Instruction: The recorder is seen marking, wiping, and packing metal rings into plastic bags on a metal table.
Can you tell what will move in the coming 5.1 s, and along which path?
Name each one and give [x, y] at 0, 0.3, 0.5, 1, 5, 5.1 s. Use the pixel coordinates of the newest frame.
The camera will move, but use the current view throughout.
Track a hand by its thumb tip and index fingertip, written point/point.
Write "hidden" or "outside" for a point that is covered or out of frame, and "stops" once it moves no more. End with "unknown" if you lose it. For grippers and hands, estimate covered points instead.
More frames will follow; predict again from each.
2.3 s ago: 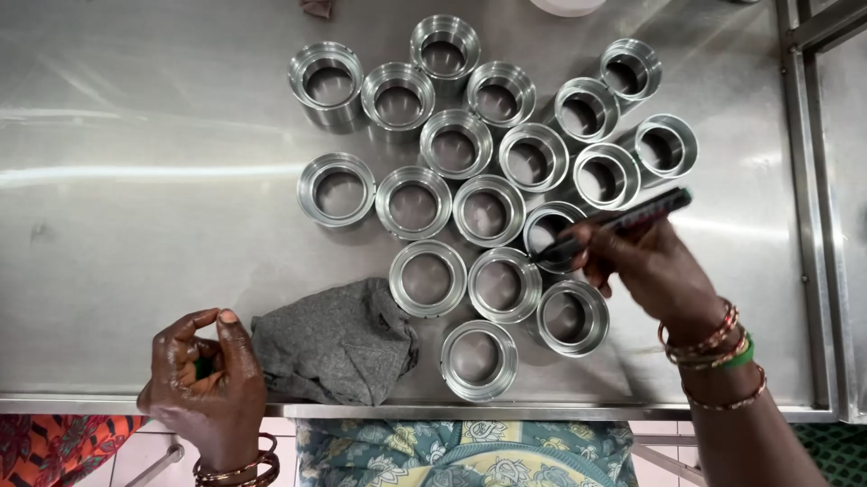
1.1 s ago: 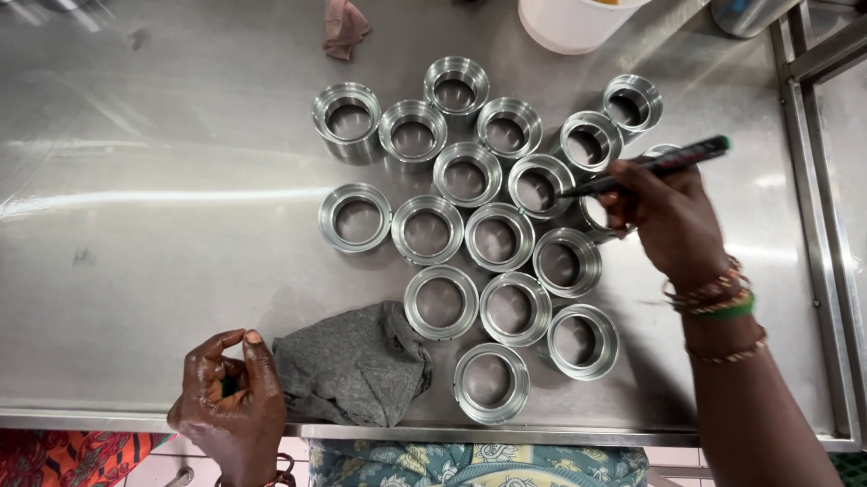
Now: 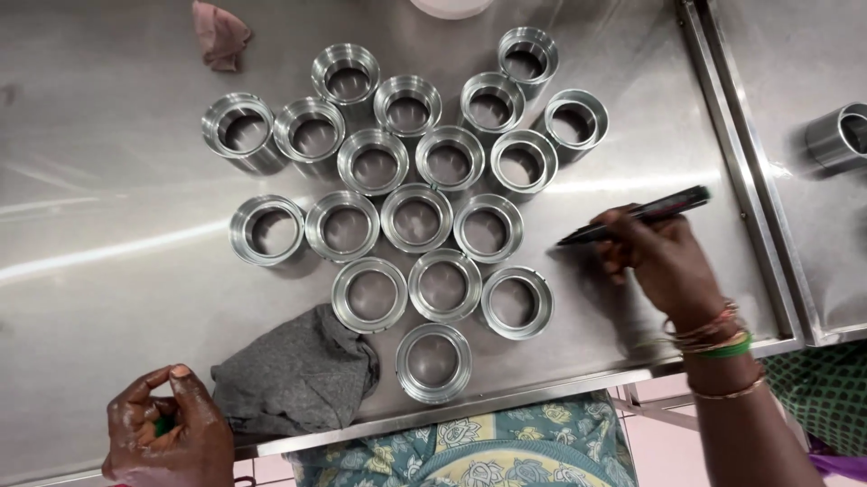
black marker with green end: [633, 216] [636, 228] [511, 328] [420, 404] hidden hidden
green marker cap: [164, 425] [208, 418] hidden hidden hidden hidden
small pink cloth: [221, 35] [221, 35] [221, 35] [221, 35] outside outside
left hand: [179, 378]/[169, 386] [233, 364]/[217, 360] [313, 375]/[319, 332] [367, 403]/[351, 352] [292, 385]/[227, 337] [305, 304]/[223, 242]
right hand: [613, 224]/[596, 235] [620, 232]/[594, 243] [474, 348]/[462, 340] [364, 451]/[352, 415] outside outside

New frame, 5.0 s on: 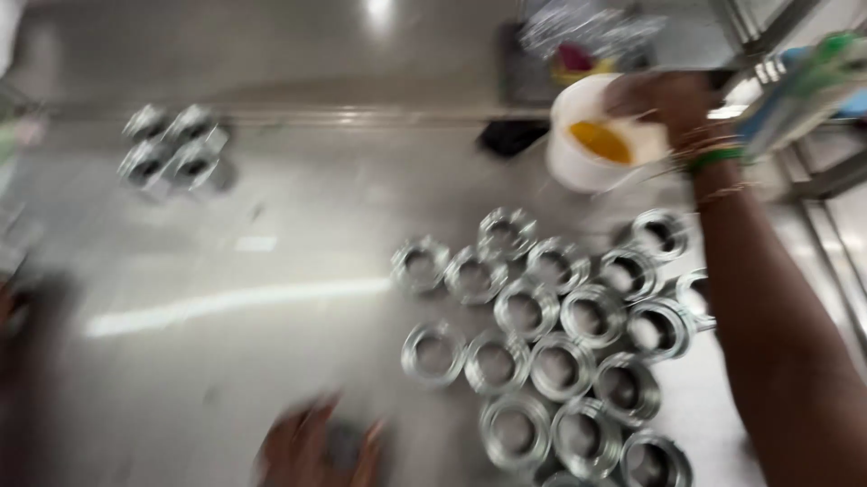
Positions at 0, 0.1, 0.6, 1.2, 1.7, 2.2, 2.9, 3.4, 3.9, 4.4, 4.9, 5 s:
small pink cloth: [629, 97] [651, 98] [437, 338] [445, 354] [583, 345] [454, 391] [633, 344] [560, 346] [488, 348] [613, 324] [458, 414] [465, 431]
shiny metal ring: [433, 354] [433, 354] [410, 350] [398, 361] [221, 316] stops
shiny metal ring: [420, 264] [420, 264] [420, 264] [420, 264] [426, 267] [416, 382] [276, 250] stops
shiny metal ring: [475, 276] [475, 276] [475, 276] [475, 276] [475, 276] [475, 276] [475, 276] [516, 354] [416, 370] [281, 405] stops
shiny metal ring: [496, 363] [496, 363] [496, 363] [496, 363] [496, 363] [496, 363] [496, 363] [496, 363] [496, 363] [497, 375] [453, 380] [461, 396]
left hand: [406, 482]/[366, 419] [433, 403]/[383, 333] [428, 382]/[414, 316] [426, 372]/[401, 312] [444, 295]/[426, 247] [388, 365]/[371, 369] [413, 310]/[391, 242] [480, 375]/[507, 315] [430, 379]/[402, 321] [473, 413]/[487, 341] [473, 417]/[439, 361] [440, 376]/[425, 388]
right hand: [625, 97]/[618, 104] [668, 71]/[657, 99] [469, 307]/[449, 299] [472, 341]/[448, 313] [550, 307]/[533, 294] [424, 347]/[402, 342] [613, 308]/[591, 288] [506, 317]/[486, 293] [497, 335]/[471, 320] [613, 294]/[596, 285] [466, 350]/[436, 352] [464, 355]/[438, 355]

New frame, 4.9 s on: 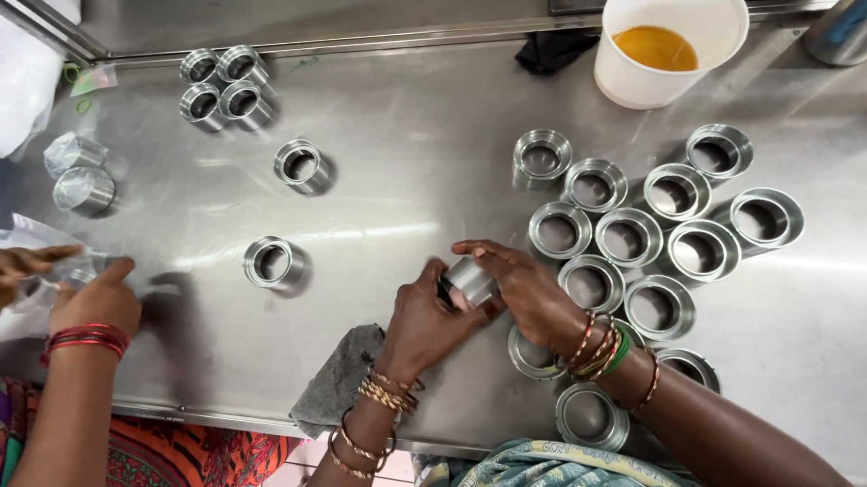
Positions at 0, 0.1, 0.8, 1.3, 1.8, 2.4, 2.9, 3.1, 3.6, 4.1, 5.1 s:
small pink cloth: [459, 298] [467, 311] [470, 265] [493, 244] [519, 221] [451, 235] [481, 237] [486, 236] [499, 232] [457, 304] [486, 248]
shiny metal ring: [469, 281] [478, 296] [308, 249] [308, 249] [308, 249] [308, 249] [308, 249] [308, 249] hidden hidden hidden
shiny metal ring: [559, 230] [559, 230] [442, 260] [465, 288] [421, 258] [246, 215] stops
shiny metal ring: [542, 154] [542, 154] [542, 154] [542, 154] [542, 154] [436, 252] [436, 254] [455, 267] [449, 286] [467, 289] [275, 280]
shiny metal ring: [595, 185] [595, 185] [595, 185] [595, 185] [595, 185] [595, 185] [595, 185] [595, 185] [595, 185] [595, 185] [412, 278]
left hand: [492, 317]/[459, 270] [459, 282]/[448, 295] [464, 301]/[422, 221] [463, 318]/[470, 256] [452, 283]/[424, 229] [469, 295]/[411, 221] [443, 284]/[421, 223] [451, 295]/[448, 231] [482, 305]/[437, 250] [456, 284]/[435, 255] [436, 306]/[404, 244]
right hand: [481, 254]/[454, 260] [478, 259]/[456, 262] [480, 236]/[462, 231] [478, 251]/[454, 250] [537, 205]/[514, 195] [452, 220]/[438, 217] [485, 234]/[469, 218] [459, 228]/[443, 223] [496, 237]/[484, 217] [472, 249]/[445, 256] [483, 240]/[469, 230]

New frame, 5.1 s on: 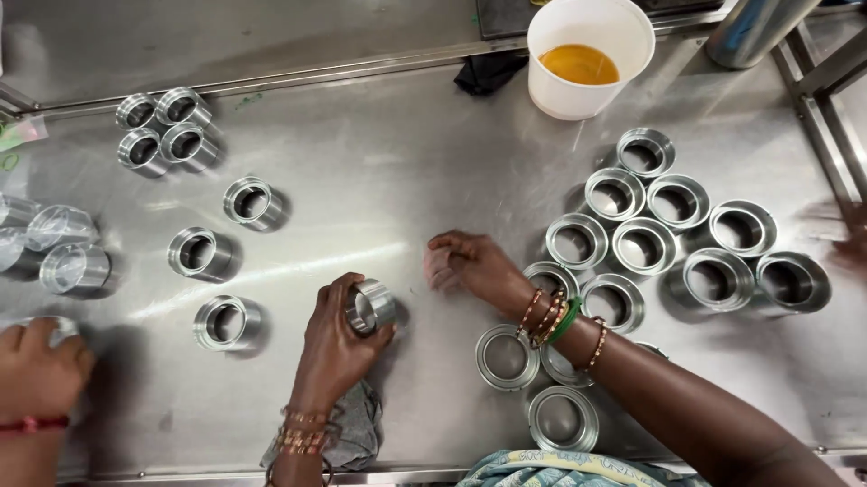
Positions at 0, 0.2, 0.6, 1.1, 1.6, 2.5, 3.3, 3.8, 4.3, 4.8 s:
small pink cloth: [440, 268] [431, 286] [412, 322] [437, 307] [449, 296] [470, 277] [440, 330] [507, 236] [536, 179] [450, 248]
shiny metal ring: [368, 306] [403, 308] [423, 307] [220, 310] [220, 310] [220, 310] hidden hidden hidden hidden
shiny metal ring: [549, 284] [549, 284] [549, 284] [475, 299] [412, 311] [223, 249] stops
shiny metal ring: [576, 242] [576, 242] [576, 242] [576, 242] [576, 242] [521, 248] [447, 314] [353, 287] [255, 266] [91, 343]
shiny metal ring: [614, 195] [614, 195] [614, 195] [614, 195] [614, 195] [614, 195] [614, 195] [614, 195] [613, 176] [400, 301]
left hand: [397, 331]/[360, 271] [421, 341]/[405, 287] [454, 327]/[415, 274] [417, 328]/[378, 260] [422, 345]/[409, 288] [423, 304]/[368, 243] [425, 298]/[419, 304] [386, 293]/[333, 255] [289, 264]/[229, 247] [418, 324]/[380, 275]
right hand: [437, 261]/[422, 252] [400, 273]/[384, 273] [430, 277]/[411, 278] [440, 284]/[419, 283] [411, 277]/[391, 272] [467, 267]/[453, 239] [454, 269]/[429, 276] [527, 218]/[508, 202] [543, 157]/[547, 155] [448, 247]/[442, 233]

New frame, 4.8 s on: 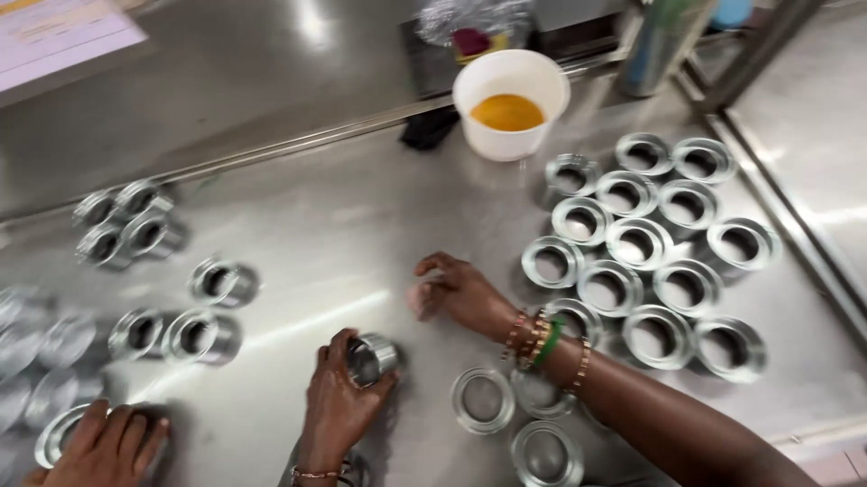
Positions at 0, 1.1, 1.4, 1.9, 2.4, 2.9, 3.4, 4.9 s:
small pink cloth: [425, 298] [453, 411] [401, 350] [459, 320] [511, 293] [557, 269] [451, 314] [466, 273]
shiny metal ring: [370, 358] [186, 407] [186, 407] [186, 407] hidden hidden hidden hidden
shiny metal ring: [482, 400] [469, 393] [409, 377] [425, 355] [433, 346] [234, 373] [172, 393] hidden
shiny metal ring: [553, 262] [553, 262] [553, 262] [553, 262] [553, 262] [558, 258] [379, 371] [201, 379]
left hand: [400, 376]/[360, 330] [331, 387]/[276, 347] [434, 385]/[402, 335] [438, 390]/[430, 347] [467, 365]/[423, 314] [312, 369]/[252, 332] [406, 384]/[373, 330] [429, 342]/[383, 291]
right hand: [423, 296]/[416, 284] [444, 404]/[431, 408] [390, 338]/[382, 335] [421, 313]/[398, 312] [433, 299]/[409, 305] [567, 246]/[549, 228] [465, 300]/[444, 285] [482, 278]/[476, 254]

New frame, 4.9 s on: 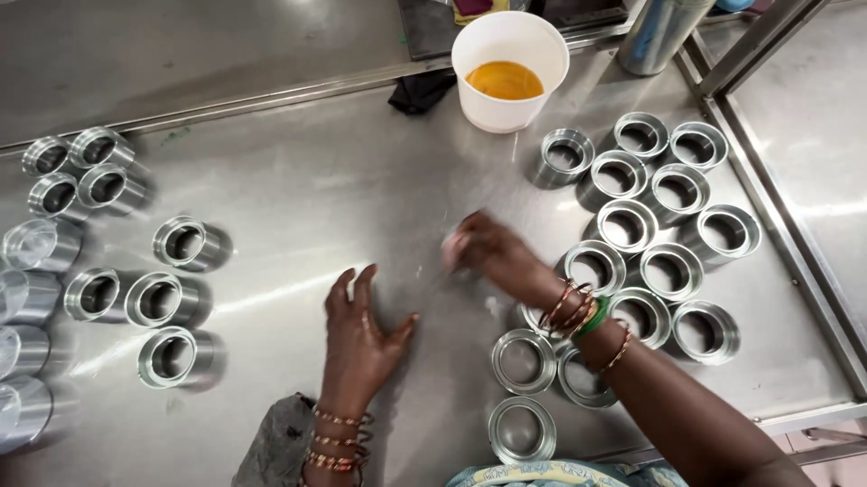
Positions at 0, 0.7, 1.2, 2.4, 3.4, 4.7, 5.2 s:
small pink cloth: [455, 249] [404, 326] [438, 288] [409, 383] [429, 295] [520, 298] hidden
shiny metal ring: hidden [414, 341] [367, 320] [216, 348] stops
shiny metal ring: [565, 152] [565, 152] [565, 152] [402, 371] [259, 271] stops
shiny metal ring: [547, 313] [547, 313] [547, 313] [547, 313] [405, 317] [262, 376] [262, 376]
shiny metal ring: [593, 268] [593, 268] [593, 268] [593, 268] [593, 268] [567, 268] [421, 335]
left hand: [415, 319]/[368, 267] [415, 353]/[394, 330] [391, 325]/[366, 291] [410, 357]/[394, 363] [422, 346]/[391, 281] [436, 350]/[389, 281] [423, 363]/[422, 307]
right hand: [472, 254]/[465, 230] [410, 305]/[389, 302] [470, 273]/[428, 259] [409, 330]/[390, 337] [431, 278]/[409, 275] [522, 276]/[501, 260] [431, 297]/[410, 295]

